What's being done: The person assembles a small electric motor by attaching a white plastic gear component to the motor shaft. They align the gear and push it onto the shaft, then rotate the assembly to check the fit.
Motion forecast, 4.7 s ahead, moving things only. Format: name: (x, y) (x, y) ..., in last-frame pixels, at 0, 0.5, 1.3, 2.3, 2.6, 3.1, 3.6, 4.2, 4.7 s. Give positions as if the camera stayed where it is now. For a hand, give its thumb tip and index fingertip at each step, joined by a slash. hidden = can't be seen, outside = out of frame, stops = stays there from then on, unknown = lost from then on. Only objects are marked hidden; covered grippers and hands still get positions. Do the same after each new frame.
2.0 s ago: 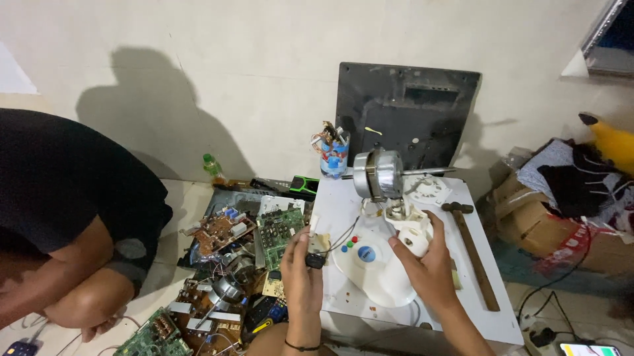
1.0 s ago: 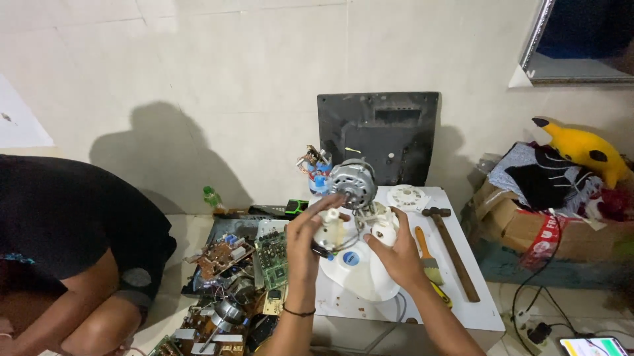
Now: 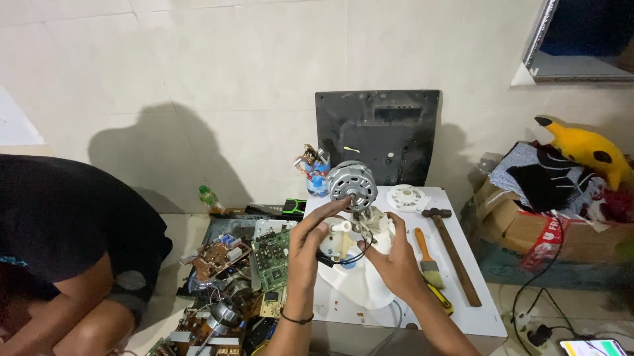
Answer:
silver fan motor on white plastic stand: (352, 187) (365, 181) (336, 187) (350, 183) (350, 183) (353, 183) (358, 174) (356, 174) (348, 176)
cream plastic gearbox with white knob: (339, 243) (383, 237) (299, 245) (326, 229) (349, 224) (420, 194) (457, 197) (451, 219) (434, 211)
left hand: (329, 222)/(346, 202) (375, 218)/(386, 193) (288, 230)/(290, 204) (313, 208)/(323, 217) (333, 204)/(351, 217) (323, 187)/(317, 190) (340, 179)/(333, 162) (347, 180)/(336, 156) (342, 183)/(327, 162)
right hand: (362, 243)/(385, 213) (366, 248)/(386, 213) (328, 193)/(322, 160) (364, 150)/(368, 148) (376, 206)/(373, 213) (422, 202)/(428, 197) (456, 205)/(468, 182) (456, 223)/(455, 206) (436, 212)/(439, 198)

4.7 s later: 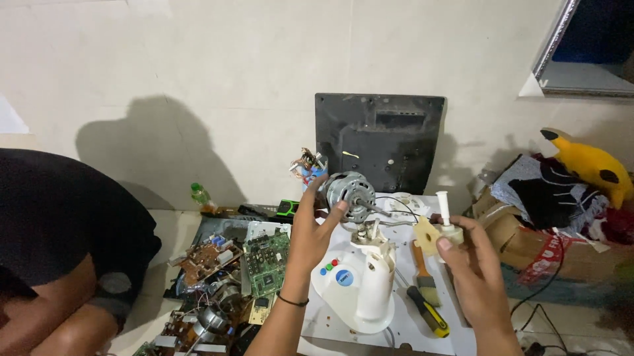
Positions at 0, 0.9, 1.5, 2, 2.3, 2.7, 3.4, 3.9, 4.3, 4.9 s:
silver fan motor on white plastic stand: (350, 199) (373, 202) (374, 202) (370, 204) (368, 203) (359, 201) (348, 192) (352, 193) (366, 195) (365, 203)
cream plastic gearbox with white knob: (440, 236) (486, 243) (493, 241) (468, 240) (459, 231) (438, 211) (420, 209) (462, 265) (483, 276) (473, 239)
left hand: (342, 201)/(326, 175) (343, 187)/(359, 176) (347, 220)/(346, 190) (347, 207)/(344, 193) (344, 206)/(344, 199) (346, 206)/(338, 188) (341, 206)/(352, 182) (343, 206)/(352, 181) (350, 210)/(347, 187) (339, 214)/(342, 226)
right hand: (442, 239)/(444, 222) (520, 243)/(502, 222) (547, 227)/(492, 215) (483, 248)/(492, 201) (451, 246)/(466, 211) (451, 218)/(451, 197) (412, 221)/(438, 189) (466, 271)/(468, 234) (519, 261)/(506, 240) (469, 259)/(461, 242)

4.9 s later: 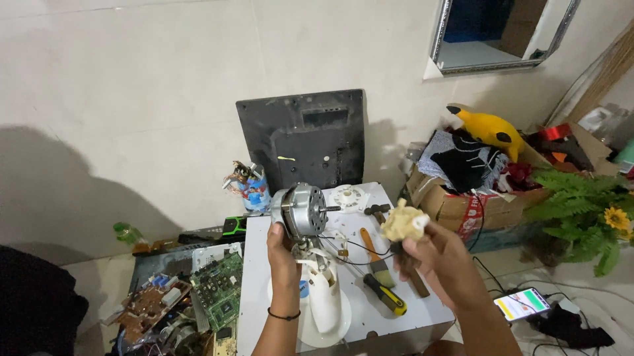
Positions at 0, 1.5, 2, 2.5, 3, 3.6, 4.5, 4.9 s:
cream plastic gearbox with white knob: (405, 223) (321, 219) (317, 223) stops
left hand: (278, 226)/(285, 238) (268, 224)/(291, 198) (275, 222)/(299, 205) (279, 219)/(302, 208) (275, 215)/(302, 205) (273, 216)/(299, 204) (268, 221)/(296, 203) (269, 223)/(294, 216)
right hand: (405, 243)/(396, 228) (343, 225)/(323, 212) (342, 219)/(313, 218) (336, 221)/(312, 225) (334, 220)/(310, 219) (330, 223)/(306, 226) (339, 226)/(318, 214) (329, 231)/(312, 221)

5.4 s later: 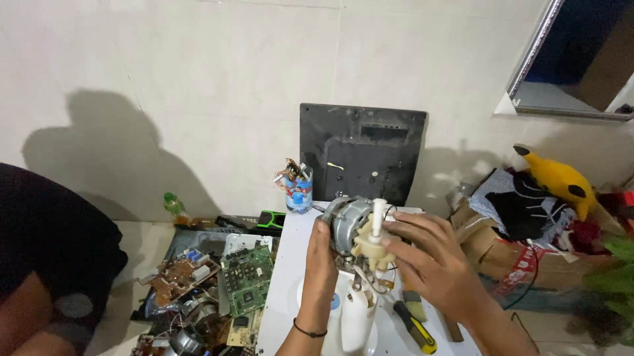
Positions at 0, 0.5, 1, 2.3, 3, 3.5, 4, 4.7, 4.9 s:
silver fan motor on white plastic stand: (348, 225) (346, 217) (361, 218) (361, 219) (347, 224) (348, 234) (340, 232) stops
cream plastic gearbox with white knob: (373, 245) (367, 251) (362, 254) (360, 256) (360, 257) (367, 255) (384, 251) stops
left hand: (322, 222)/(345, 215) (324, 228)/(326, 207) (341, 239)/(343, 197) (334, 251)/(344, 201) (351, 286)/(338, 202) (370, 276)/(336, 204) (361, 264)/(329, 206) (355, 260)/(327, 205) (355, 259)/(328, 205)
right hand: (388, 257)/(384, 242) (382, 264)/(368, 248) (381, 271)/(389, 225) (390, 262)/(374, 241) (396, 264)/(380, 244) (386, 280)/(378, 249) (395, 270)/(390, 235) (392, 268)/(403, 237) (391, 270)/(398, 238)

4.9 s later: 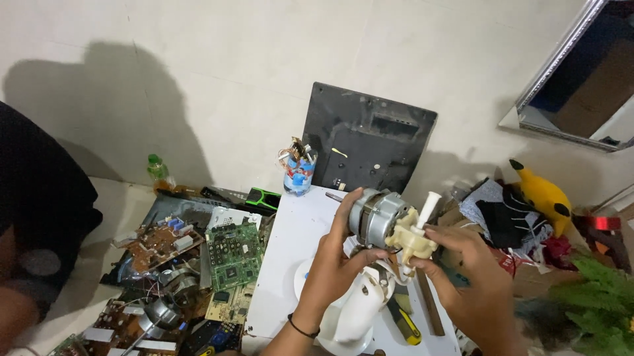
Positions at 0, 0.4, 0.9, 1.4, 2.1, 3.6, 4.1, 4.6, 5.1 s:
cream plastic gearbox with white knob: (412, 239) (412, 242) (415, 238) (422, 243) (463, 250) (439, 236) (433, 234) (435, 230) (436, 224)
right hand: (416, 264)/(430, 234) (420, 264)/(423, 237) (422, 262)/(430, 234) (431, 269)/(443, 239) (477, 269)/(478, 246) (452, 259)/(465, 230) (447, 253)/(456, 228) (461, 254)/(457, 225) (458, 243)/(457, 218)

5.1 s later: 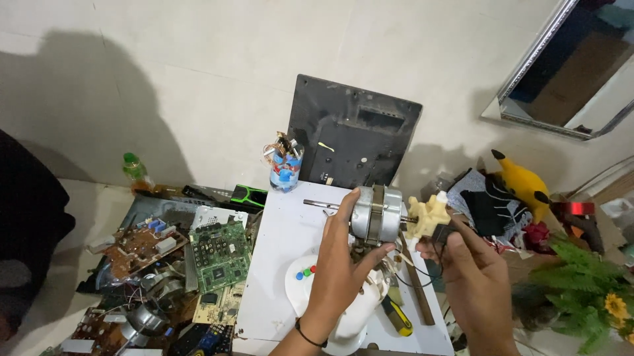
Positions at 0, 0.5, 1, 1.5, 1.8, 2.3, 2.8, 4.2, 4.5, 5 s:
silver fan motor on white plastic stand: (376, 216) (376, 215) (375, 215) (377, 216) (380, 219) (385, 221) (390, 225) (374, 220) (368, 218) (367, 214)
cream plastic gearbox with white knob: (429, 219) (418, 219) (415, 218) (411, 225) (416, 231) (429, 235) (454, 253) (404, 241) stops
left hand: (392, 244)/(357, 191) (388, 244)/(355, 190) (384, 246)/(353, 191) (392, 247)/(359, 190) (396, 244)/(365, 191) (404, 252)/(369, 194) (402, 252)/(365, 192) (397, 259)/(357, 194) (387, 249)/(352, 192) (370, 230)/(358, 184)
right hand: (453, 237)/(449, 212) (428, 236)/(437, 209) (423, 242)/(437, 209) (432, 256)/(429, 218) (450, 258)/(439, 224) (438, 277)/(443, 230) (449, 291)/(472, 237) (421, 268)/(418, 246) (406, 269)/(414, 226) (395, 264)/(406, 220)

